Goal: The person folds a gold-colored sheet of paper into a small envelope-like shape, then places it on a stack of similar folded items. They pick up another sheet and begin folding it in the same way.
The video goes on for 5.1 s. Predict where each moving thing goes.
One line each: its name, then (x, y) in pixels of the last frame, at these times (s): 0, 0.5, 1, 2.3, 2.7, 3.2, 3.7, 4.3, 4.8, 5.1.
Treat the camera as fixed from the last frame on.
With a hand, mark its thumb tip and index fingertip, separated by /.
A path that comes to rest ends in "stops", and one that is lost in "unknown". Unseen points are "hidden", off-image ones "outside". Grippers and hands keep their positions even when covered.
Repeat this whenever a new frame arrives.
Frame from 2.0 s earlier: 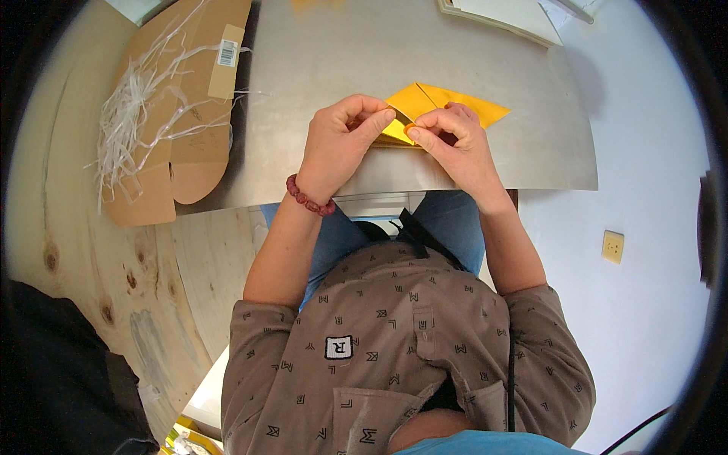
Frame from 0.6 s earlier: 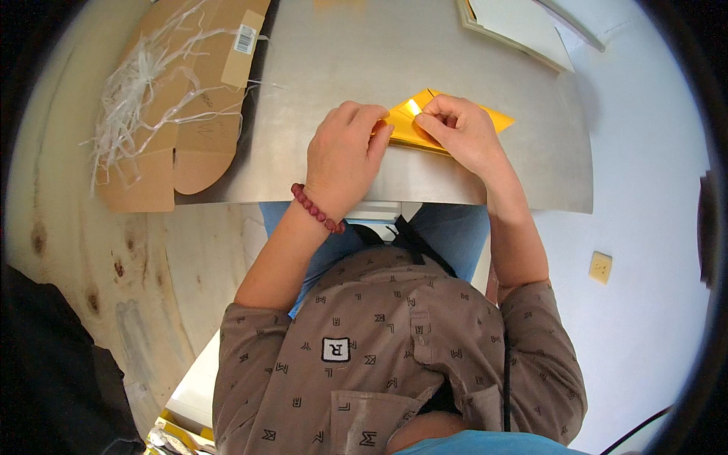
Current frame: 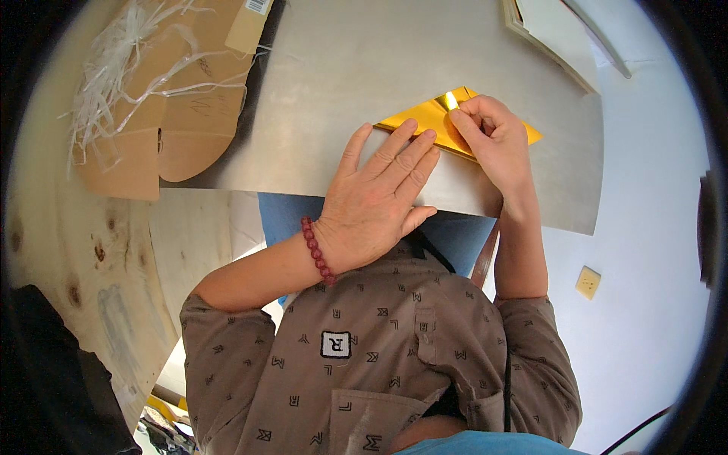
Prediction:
gold foil paper sheet: (455, 123) (456, 125) (455, 127) (462, 130) (459, 128) (457, 128) (458, 129) (439, 122) stops
left hand: (421, 212)/(437, 150) (410, 227)/(425, 156) (402, 235)/(418, 158) (401, 241)/(423, 167) (400, 234)/(414, 160) (395, 231)/(410, 158) (395, 229)/(411, 156) (392, 219)/(389, 139) (399, 205)/(393, 139) (396, 200)/(396, 136)
right hand: (453, 116)/(459, 120) (460, 122)/(468, 127) (462, 124)/(468, 126) (469, 127)/(475, 127) (463, 128)/(472, 133) (461, 127)/(477, 133) (458, 126)/(478, 128) (436, 123)/(439, 110) (427, 126)/(437, 105) (410, 133)/(439, 98)

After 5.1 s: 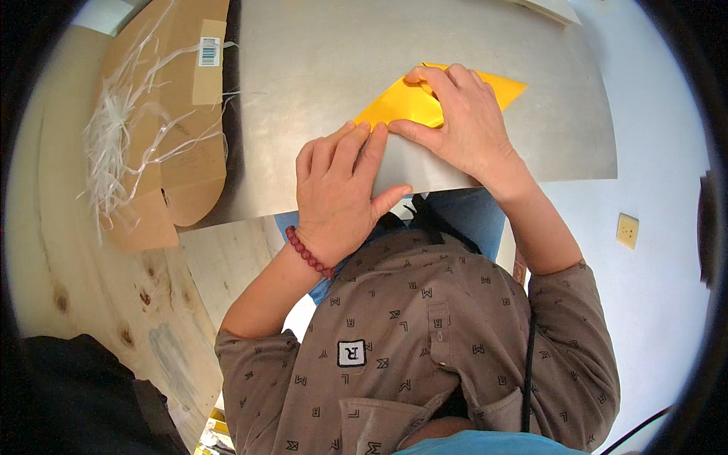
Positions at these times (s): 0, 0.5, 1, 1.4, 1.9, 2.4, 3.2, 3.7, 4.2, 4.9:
gold foil paper sheet: (425, 100) (432, 98) (437, 99) (448, 150) (454, 122) (456, 122) (453, 120) (459, 119) (461, 117) (465, 127)
left hand: (404, 188)/(385, 128) (400, 181)/(383, 125) (399, 182)/(383, 128) (382, 192)/(393, 180) (376, 111)/(371, 100) (454, 151)/(432, 95) (455, 157)/(434, 92) (457, 156)/(437, 92) (455, 156)/(437, 93) (461, 155)/(446, 92)
right hand: (399, 121)/(416, 79) (431, 129)/(432, 62) (464, 134)/(461, 93) (478, 181)/(473, 149) (485, 101)/(467, 72) (485, 140)/(496, 125) (479, 156)/(495, 135) (507, 148)/(523, 136) (529, 132)/(544, 131) (441, 89)/(447, 96)

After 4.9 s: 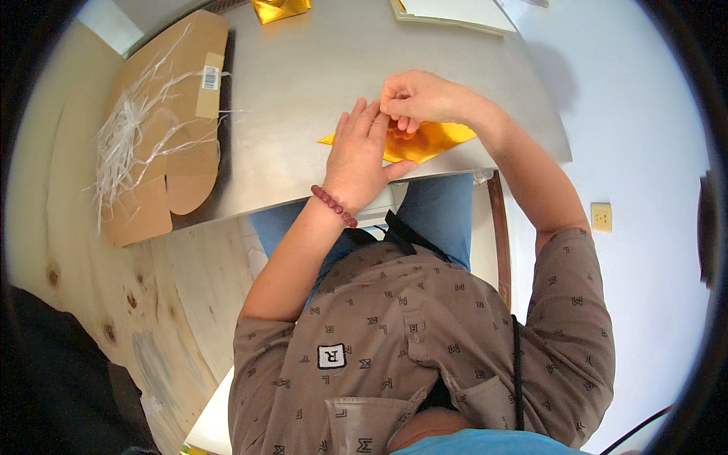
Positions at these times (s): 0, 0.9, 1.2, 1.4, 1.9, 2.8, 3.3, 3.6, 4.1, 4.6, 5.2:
gold foil paper sheet: (407, 136) (405, 139) (406, 138) (405, 137) (409, 134) (404, 133) (403, 132) (403, 132) (410, 125) (396, 126) (403, 137)
left hand: (408, 162)/(388, 109) (373, 178)/(344, 131) unknown
right hand: (382, 106)/(390, 112) (358, 121)/(394, 121) (374, 113)/(405, 113) (381, 111)/(409, 109) (403, 101)/(423, 104) (406, 96)/(421, 99) (407, 96)/(423, 94) (408, 94)/(424, 95) (417, 83)/(425, 84) (376, 115)/(366, 103) (381, 123)/(376, 111)

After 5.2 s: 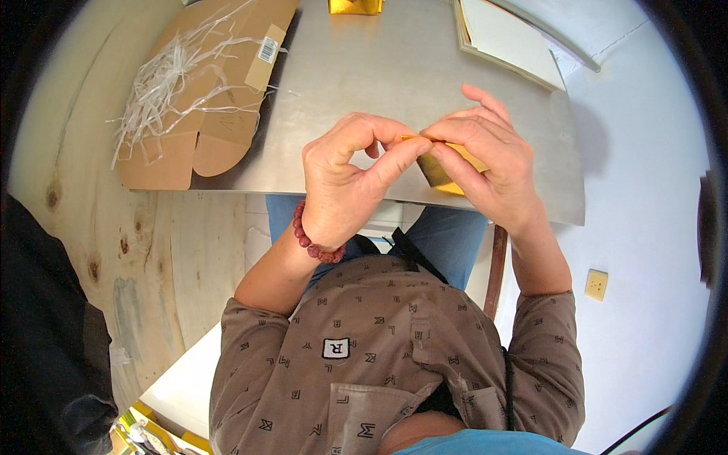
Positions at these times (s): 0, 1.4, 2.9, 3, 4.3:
gold foil paper sheet: (446, 166) (468, 179) (426, 155) (426, 155) (428, 148)
left hand: (418, 146)/(410, 139) (433, 157)/(432, 145) (363, 151)/(377, 142) (363, 153)/(378, 144) (399, 189)/(411, 176)
right hand: (429, 147)/(429, 134) (451, 160)/(455, 150) (455, 187)/(446, 165) (455, 186)/(447, 164) (428, 119)/(435, 108)

